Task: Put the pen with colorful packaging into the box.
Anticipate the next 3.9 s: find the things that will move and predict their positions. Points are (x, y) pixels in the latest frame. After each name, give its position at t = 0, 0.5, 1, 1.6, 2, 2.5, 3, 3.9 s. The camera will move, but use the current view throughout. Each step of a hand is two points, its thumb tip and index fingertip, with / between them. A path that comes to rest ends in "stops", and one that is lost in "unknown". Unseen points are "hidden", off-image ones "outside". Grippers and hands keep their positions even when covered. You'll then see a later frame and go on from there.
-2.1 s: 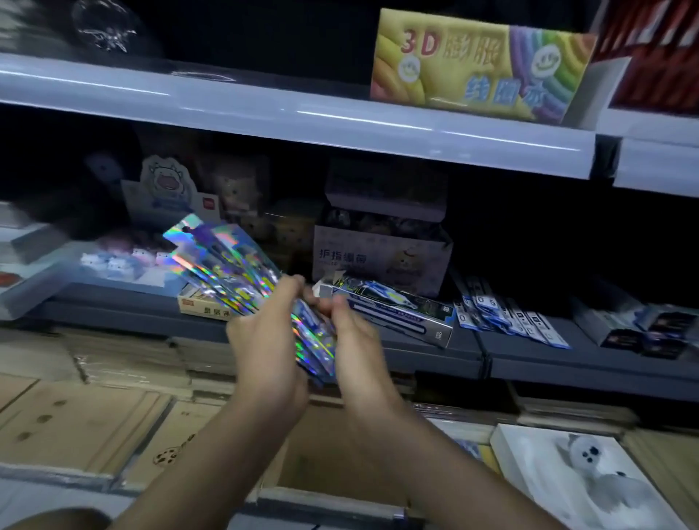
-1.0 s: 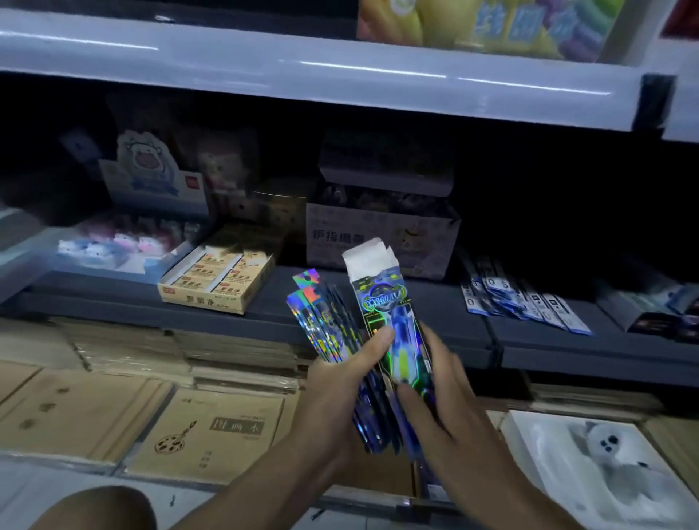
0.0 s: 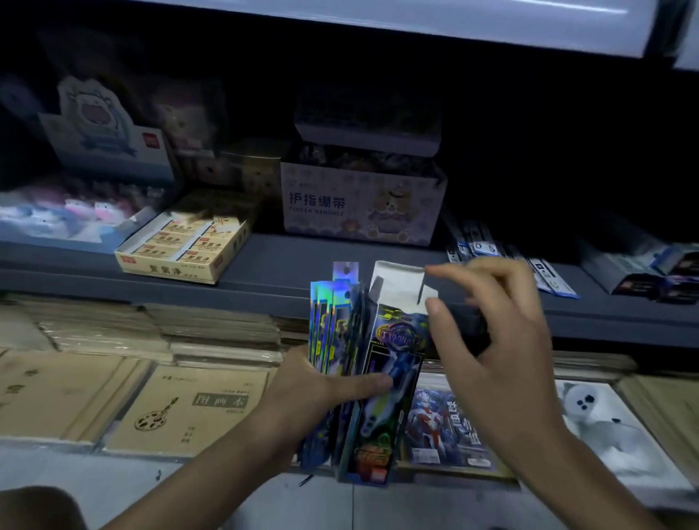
bunch of holographic pen packets: (330, 366) (319, 381) (333, 380) (341, 363) (356, 358) (361, 364) (359, 398) (357, 394)
blue printed pen box: (384, 388) (370, 409) (380, 402) (385, 375) (401, 358) (412, 358) (410, 440) (403, 427)
holographic pen packet: hidden (334, 371) (375, 297) (558, 249) (508, 288) (436, 343) hidden hidden
left hand: (388, 389)/(377, 359) (373, 410)/(365, 377) (376, 415)/(368, 381) (383, 397)/(369, 375) (388, 398)/(372, 365) (393, 403)/(375, 370) (410, 439)/(406, 401) (400, 429)/(395, 395)
right hand: (433, 302)/(429, 272) (350, 292)/(350, 287) (393, 275)/(412, 262) (585, 230)/(603, 245) (538, 271)/(568, 292) (426, 347)/(453, 346) (404, 346)/(400, 324) (404, 319)/(420, 303)

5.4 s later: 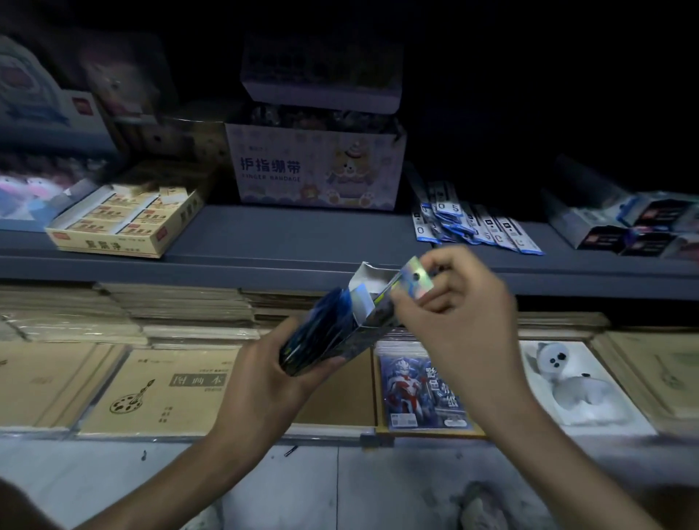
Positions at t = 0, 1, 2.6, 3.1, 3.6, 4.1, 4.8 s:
bunch of holographic pen packets: (315, 333) (321, 380) (296, 344) (306, 327) (322, 332) (333, 334) (338, 376)
blue printed pen box: (363, 326) (364, 418) (338, 354) (346, 330) (365, 324) (380, 329) (379, 412)
holographic pen packet: hidden (336, 375) hidden (495, 256) (471, 275) (415, 305) hidden
left hand: (345, 359)/(332, 334) (367, 410)/(366, 379) (331, 369)/(324, 354) (341, 353)/(325, 348) (348, 355)/(335, 333) (366, 367)/(353, 343) (377, 409)/(365, 411)
right hand: (391, 293)/(414, 281) (342, 328)/(356, 318) unknown

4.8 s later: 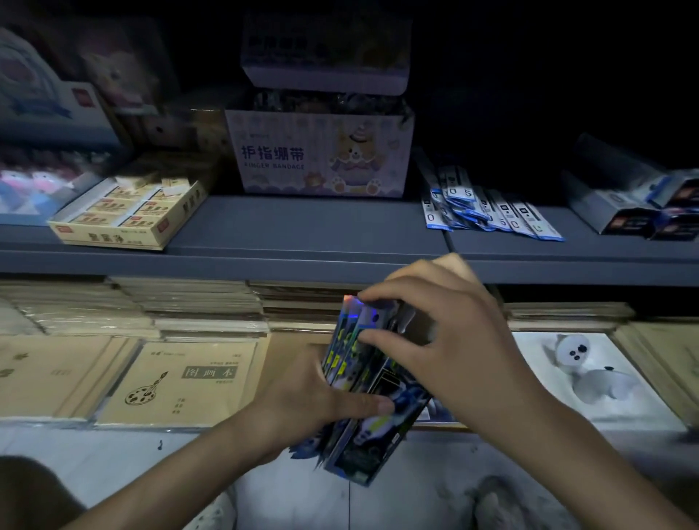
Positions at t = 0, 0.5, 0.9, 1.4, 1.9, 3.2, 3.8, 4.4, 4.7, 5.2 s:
bunch of holographic pen packets: (344, 369) (345, 369) (345, 373) (341, 349) (341, 350) (301, 324) (275, 325) (304, 334) (296, 330) (294, 340)
blue printed pen box: (388, 407) (387, 410) (389, 410) (374, 375) (377, 378) (352, 333) (326, 339) (349, 371) (343, 370) (339, 378)
holographic pen packet: hidden hidden (361, 370) (379, 316) (380, 323) (392, 281) hidden hidden hidden hidden
left hand: (386, 403)/(372, 406) (391, 406)/(382, 389) (391, 409)/(390, 381) (376, 386)/(363, 364) (374, 383)/(365, 369) (334, 364)/(321, 330) (322, 355)/(315, 332) (348, 365)/(347, 338) (346, 362)/(344, 345) (338, 374)/(339, 347)
right hand: (361, 333)/(364, 300) (365, 346)/(386, 325) (367, 345)/(389, 323) (419, 274)/(433, 272) (383, 303)/(400, 287) (366, 278)/(418, 275) (382, 278)/(410, 272) (337, 284)/(333, 260) (329, 287)/(338, 272) (302, 301)/(318, 270)

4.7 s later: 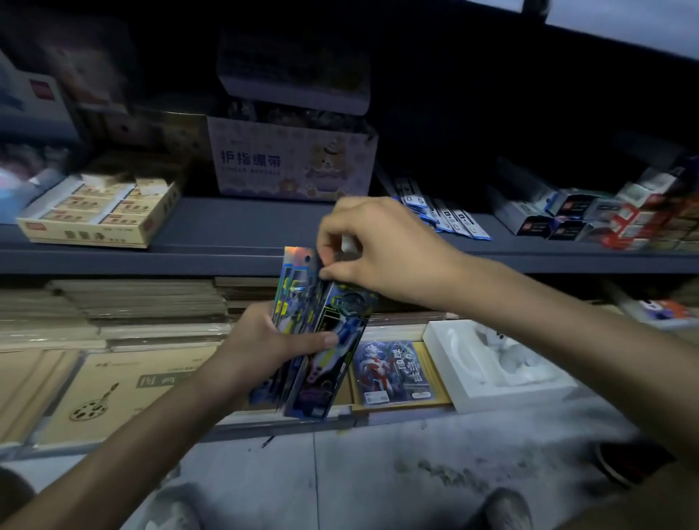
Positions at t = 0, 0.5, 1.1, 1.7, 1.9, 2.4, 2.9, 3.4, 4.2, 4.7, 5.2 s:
bunch of holographic pen packets: (287, 317) (287, 325) (300, 323) (301, 328) (291, 316) (297, 312) (323, 318) (321, 330) (328, 335) (332, 333) (335, 335)
blue printed pen box: (331, 348) (329, 354) (333, 348) (342, 340) (329, 329) (333, 316) (363, 317) (356, 355) (353, 364) (352, 361) (360, 369)
holographic pen packet: hidden hidden (314, 312) (319, 265) (397, 193) (435, 257) (384, 293) hidden hidden hidden hidden
holographic pen packet: hidden hidden hidden hidden hidden hidden hidden hidden (347, 327) (373, 282) (371, 301)
left hand: (334, 340)/(329, 327) (328, 350)/(326, 329) (333, 350)/(331, 331) (342, 343)/(337, 317) (327, 336)/(318, 321) (324, 341)/(319, 323) (347, 342)/(340, 322) (360, 356)/(348, 341) (356, 363)/(348, 354) (355, 362)/(345, 346) (359, 369)/(355, 351)
right hand: (322, 276)/(331, 262) (302, 287)/(315, 261) (318, 257)/(325, 257) (323, 246)/(350, 241) (413, 176)/(418, 175) (452, 246)/(458, 244) (372, 298)/(399, 286) (389, 271)/(396, 249) (356, 306)/(369, 297) (387, 259)/(400, 259) (371, 297)/(382, 273)

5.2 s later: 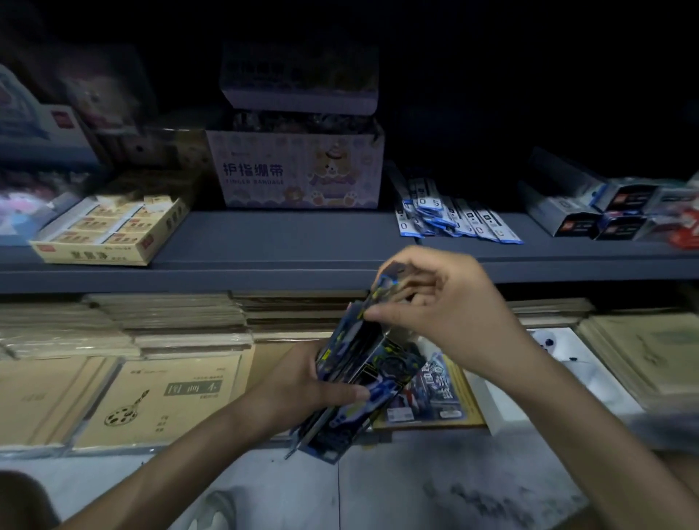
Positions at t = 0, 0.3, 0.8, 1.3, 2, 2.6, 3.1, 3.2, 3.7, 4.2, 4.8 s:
bunch of holographic pen packets: (339, 355) (325, 353) (324, 340) (348, 339) (350, 359) (352, 364) (343, 370) (345, 374) (334, 353) (340, 346) (351, 343)
blue printed pen box: (366, 393) (356, 378) (362, 343) (391, 330) (385, 392) (375, 390) (375, 397) (376, 399) (365, 374) (386, 340) (398, 333)
holographic pen packet: (366, 322) (453, 267) (474, 295) (436, 308) hidden hidden hidden hidden hidden hidden hidden
holographic pen packet: hidden hidden hidden hidden hidden (367, 352) (362, 332) (366, 334) (497, 277) (459, 307) (427, 316)
left hand: (364, 394)/(361, 373) (349, 384)/(345, 361) (346, 374)/(343, 345) (366, 361)/(360, 321) (380, 393)/(380, 378) (377, 392)/(371, 373) (376, 390)/(374, 374) (377, 393)/(376, 376) (359, 384)/(358, 358) (359, 372)/(357, 333) (377, 367)/(370, 322)
right hand: (366, 318)/(378, 290) (476, 261)/(492, 249) (496, 286)/(502, 281) (437, 300)/(452, 305) (402, 306)/(405, 297) (382, 316)/(394, 319) (363, 335)/(376, 313) (365, 328)/(373, 319) (507, 267)/(513, 276) (463, 294)/(476, 303) (408, 320)/(438, 316)

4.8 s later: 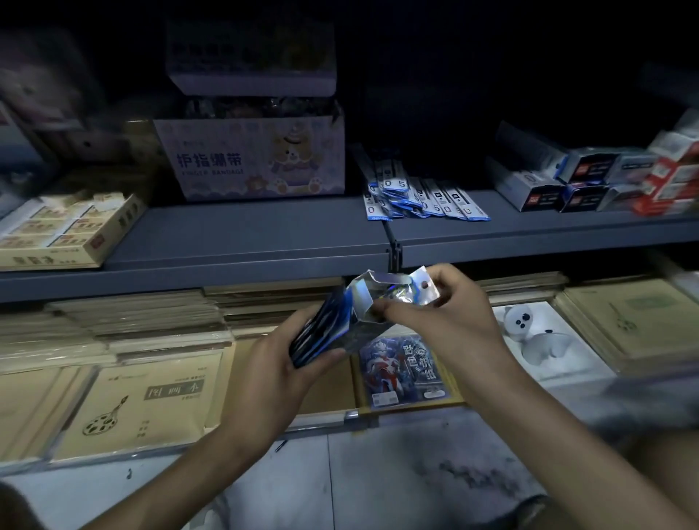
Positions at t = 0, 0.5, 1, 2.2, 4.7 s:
bunch of holographic pen packets: (319, 330) (330, 335) (330, 336) (342, 373) (314, 352)
blue printed pen box: (366, 317) (371, 330) (375, 325) (366, 404) (347, 365)
holographic pen packet: (393, 297) (395, 306) (397, 311) hidden hidden
left hand: (346, 352)/(337, 308) (352, 363)/(350, 332) (355, 361)/(347, 320) (362, 404)/(357, 368) (340, 385)/(334, 362)
right hand: (374, 303)/(405, 296) (368, 314)/(386, 306) (372, 323)/(381, 310) (369, 319)/(353, 317) unknown

